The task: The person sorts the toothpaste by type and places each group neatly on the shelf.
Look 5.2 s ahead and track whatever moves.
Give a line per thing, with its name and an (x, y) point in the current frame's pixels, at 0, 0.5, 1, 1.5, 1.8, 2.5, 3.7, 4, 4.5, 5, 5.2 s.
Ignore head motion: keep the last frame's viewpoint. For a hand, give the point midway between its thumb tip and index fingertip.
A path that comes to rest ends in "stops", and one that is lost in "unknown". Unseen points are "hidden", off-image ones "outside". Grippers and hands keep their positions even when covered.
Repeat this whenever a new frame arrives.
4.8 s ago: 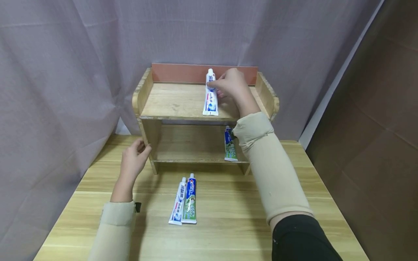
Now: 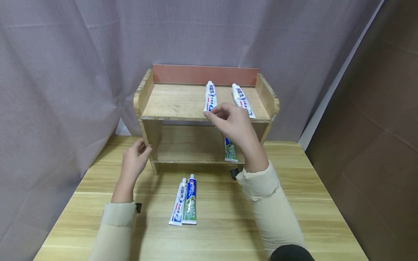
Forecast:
right hand: (215, 115) (214, 126) (215, 138) (214, 151) (211, 163) (205, 180) (200, 193) (200, 194) stops

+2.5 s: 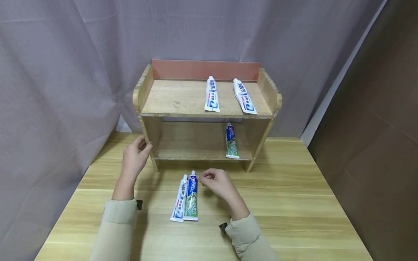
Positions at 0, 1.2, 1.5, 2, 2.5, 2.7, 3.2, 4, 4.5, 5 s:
right hand: (207, 178) (201, 190) (202, 191) stops

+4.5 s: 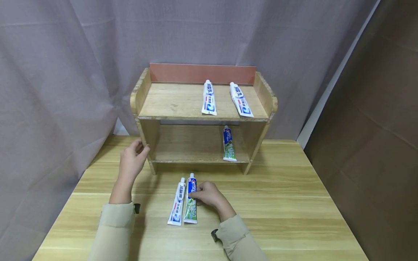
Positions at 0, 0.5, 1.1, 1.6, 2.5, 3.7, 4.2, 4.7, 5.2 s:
blue and green toothpaste tube: (191, 199) (192, 199) (193, 197) (194, 194) (198, 190) (199, 188) (200, 186) (200, 184) (200, 181)
right hand: (201, 196) (201, 196) (201, 195) (202, 192) (205, 187) (206, 185) (207, 183) (206, 180) (207, 178)

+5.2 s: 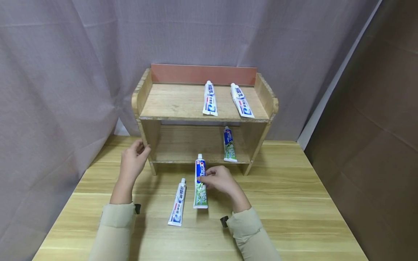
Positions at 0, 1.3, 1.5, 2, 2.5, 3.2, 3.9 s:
blue and green toothpaste tube: (201, 181) (202, 175) (202, 173) (202, 172) (202, 168) (202, 164) (203, 158)
right hand: (207, 179) (209, 172) (209, 171) (209, 169) (210, 165) (210, 161) (211, 156)

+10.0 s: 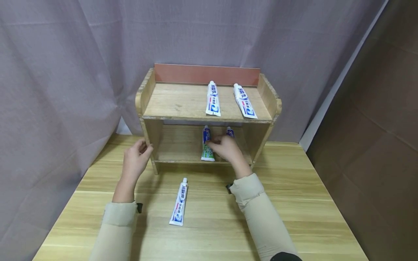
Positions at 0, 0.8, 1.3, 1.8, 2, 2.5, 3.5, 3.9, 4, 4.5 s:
right hand: (216, 143) (213, 152) (209, 161) (202, 170) (200, 174) (196, 186) (192, 198) (190, 199) (190, 199) (191, 204)

